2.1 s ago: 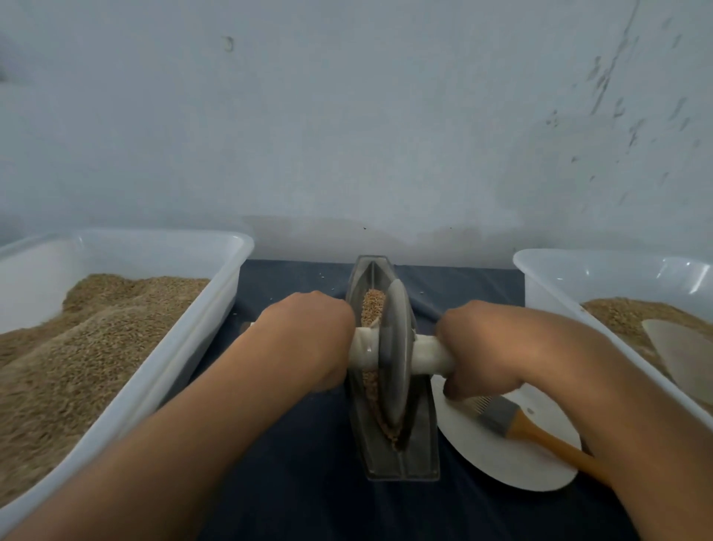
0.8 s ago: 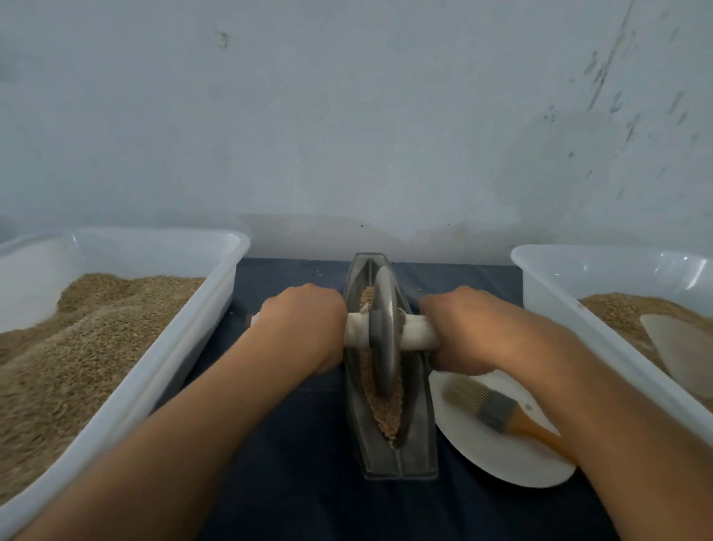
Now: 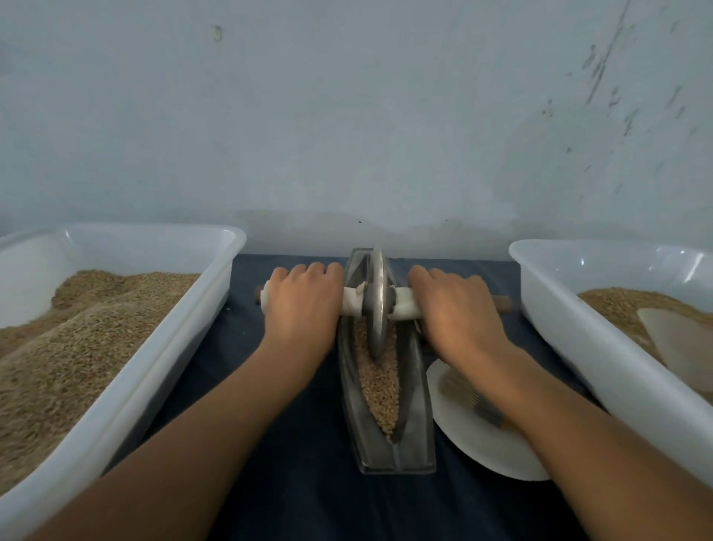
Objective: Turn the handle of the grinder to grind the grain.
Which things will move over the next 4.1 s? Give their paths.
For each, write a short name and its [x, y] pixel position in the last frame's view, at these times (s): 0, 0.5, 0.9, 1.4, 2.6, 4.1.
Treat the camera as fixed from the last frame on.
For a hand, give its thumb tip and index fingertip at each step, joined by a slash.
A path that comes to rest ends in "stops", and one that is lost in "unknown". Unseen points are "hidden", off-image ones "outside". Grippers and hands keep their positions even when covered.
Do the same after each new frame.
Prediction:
metal grinding wheel with white-wrapped handles: [378, 302] [380, 295] [383, 328] [387, 335] [380, 318] [379, 290]
left hand: [323, 297]/[330, 288] [327, 294]/[330, 283] [313, 338]/[317, 327] [315, 350]/[317, 334] [320, 322]/[325, 298] [327, 282]/[333, 270]
right hand: [422, 304]/[418, 293] [421, 304]/[422, 294] [428, 353]/[432, 338] [430, 357]/[427, 343] [420, 320]/[418, 304] [418, 291]/[412, 277]

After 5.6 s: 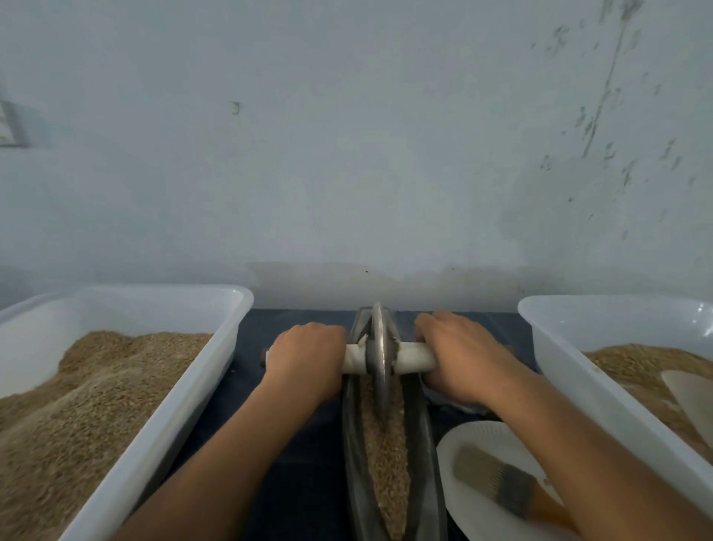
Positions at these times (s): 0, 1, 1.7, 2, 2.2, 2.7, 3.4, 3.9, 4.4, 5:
metal grinding wheel with white-wrapped handles: [380, 358] [390, 401] [383, 355] [384, 356] [383, 360] [385, 383] [392, 402] [385, 347] [390, 400] [390, 390]
left hand: [332, 367]/[337, 351] [331, 422]/[333, 398] [338, 359]/[345, 342] [334, 359]/[343, 346] [335, 366]/[344, 348] [328, 421]/[327, 377] [330, 440]/[326, 393] [330, 352]/[336, 334] [322, 439]/[321, 397] [326, 413]/[324, 383]
right hand: [423, 367]/[423, 345] [441, 431]/[435, 407] [423, 375]/[422, 363] [429, 383]/[426, 366] [425, 382]/[426, 367] [436, 423]/[444, 397] [454, 448]/[449, 422] [427, 356]/[428, 333] [450, 451]/[462, 433] [437, 423]/[439, 408]

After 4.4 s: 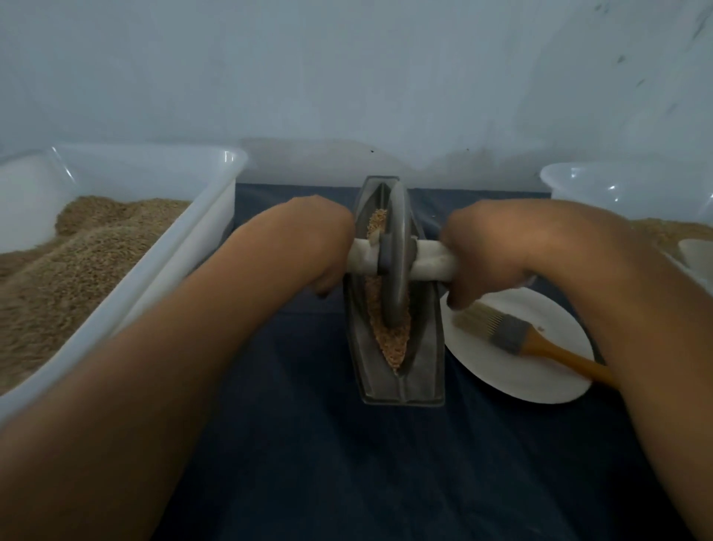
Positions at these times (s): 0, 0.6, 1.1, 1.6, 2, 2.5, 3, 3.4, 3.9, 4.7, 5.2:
metal grinding wheel with white-wrapped handles: [397, 257] [396, 249] [396, 214] [397, 258] [395, 256] [393, 212] [392, 242] [399, 273] [389, 220] [409, 273] [394, 237]
left hand: [329, 290]/[326, 254] [332, 270]/[330, 244] [321, 211]/[327, 197] [312, 280]/[314, 254] [320, 276]/[317, 251] [325, 202]/[333, 198] [320, 254]/[324, 237] [316, 293]/[315, 276] [326, 215]/[331, 207] [326, 290]/[328, 267] [328, 258]/[326, 240]
right hand: [453, 301]/[466, 286] [442, 280]/[445, 268] [433, 225]/[442, 208] [450, 305]/[464, 291] [440, 287]/[451, 280] [444, 213]/[443, 203] [439, 279]/[448, 258] [464, 314]/[475, 310] [436, 218]/[437, 207] [456, 319]/[474, 303] [433, 249]/[433, 229]

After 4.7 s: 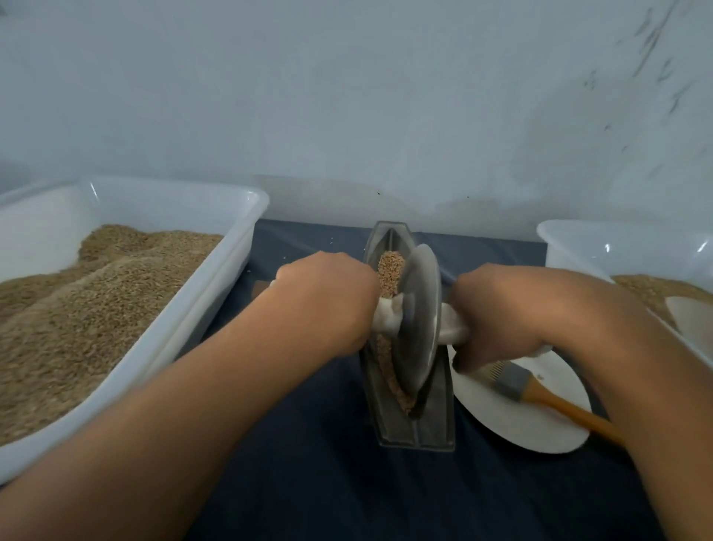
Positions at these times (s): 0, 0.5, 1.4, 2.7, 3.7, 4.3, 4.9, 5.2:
metal grinding wheel with white-wrapped handles: [417, 318] [401, 282] [413, 321] [408, 306] [398, 262] [399, 269] [410, 320] [407, 297]
left hand: [338, 330]/[342, 310] [338, 298]/[338, 281] [332, 326]/[342, 310] [325, 312]/[330, 296] [333, 266]/[339, 245] [342, 278]/[336, 257] [327, 326]/[327, 306] [338, 298]/[340, 283]
right hand: [460, 365]/[477, 350] [437, 294]/[438, 275] [466, 356]/[480, 351] [459, 337]/[462, 320] [455, 268]/[449, 254] [442, 293]/[459, 274] [485, 358]/[494, 352] [454, 332]/[450, 314]

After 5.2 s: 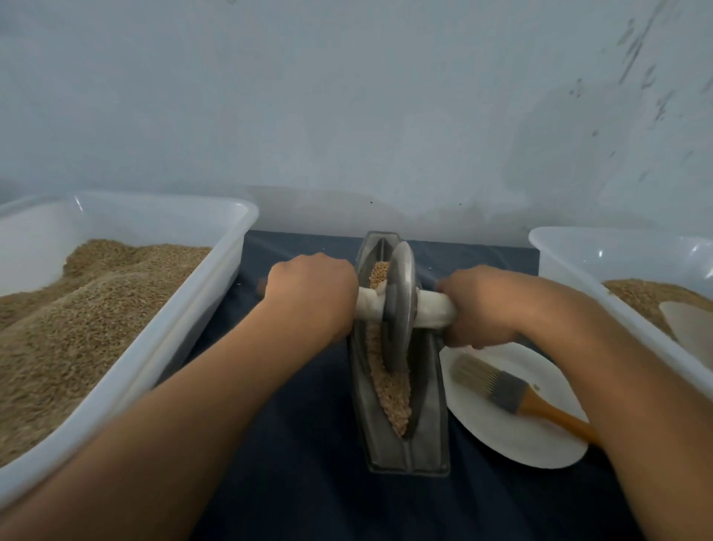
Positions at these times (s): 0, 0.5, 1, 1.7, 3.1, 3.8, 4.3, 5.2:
metal grinding wheel with white-wrapped handles: [400, 307] [394, 275] [403, 322] [390, 274] [389, 276] [396, 323] [394, 294] [393, 314]
left hand: [329, 309]/[331, 294] [334, 266]/[342, 258] [324, 327]/[329, 308] [336, 269]/[341, 259] [334, 277]/[340, 260] [321, 341]/[325, 321] [335, 300]/[339, 279] [324, 320]/[334, 301]
right hand: [448, 341]/[443, 323] [429, 288]/[438, 273] [452, 364]/[462, 336] [430, 278]/[426, 264] [428, 285]/[428, 266] [446, 361]/[455, 341] [433, 314]/[431, 283] [446, 352]/[442, 332]

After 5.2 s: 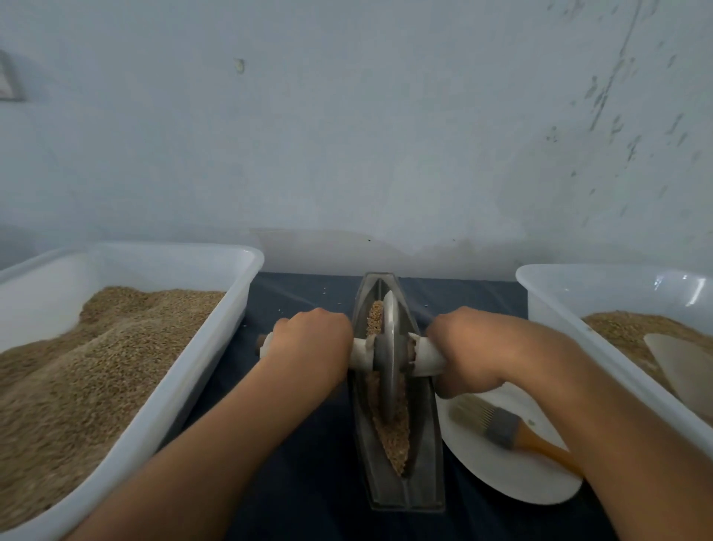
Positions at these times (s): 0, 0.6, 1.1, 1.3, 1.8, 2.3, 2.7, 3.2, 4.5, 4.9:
metal grinding wheel with white-wrapped handles: [391, 354] [389, 321] [389, 330] [396, 359] [396, 344] [391, 330] [391, 332] [390, 333] [392, 312] [392, 312]
left hand: [326, 361]/[336, 342] [337, 316]/[344, 305] [337, 332]/[341, 314] [331, 370]/[336, 353] [336, 349]/[341, 330] [338, 335]/[338, 322] [346, 344]/[360, 308] [360, 343]/[369, 313] [363, 322]/[366, 285] [363, 319]/[356, 284]
right hand: [442, 391]/[438, 370] [426, 329]/[422, 306] [429, 350]/[429, 331] [443, 402]/[443, 384] [430, 376]/[434, 361] [425, 366]/[427, 339] [433, 368]/[429, 351] [407, 362]/[406, 339] [403, 335]/[398, 288] [414, 330]/[406, 294]

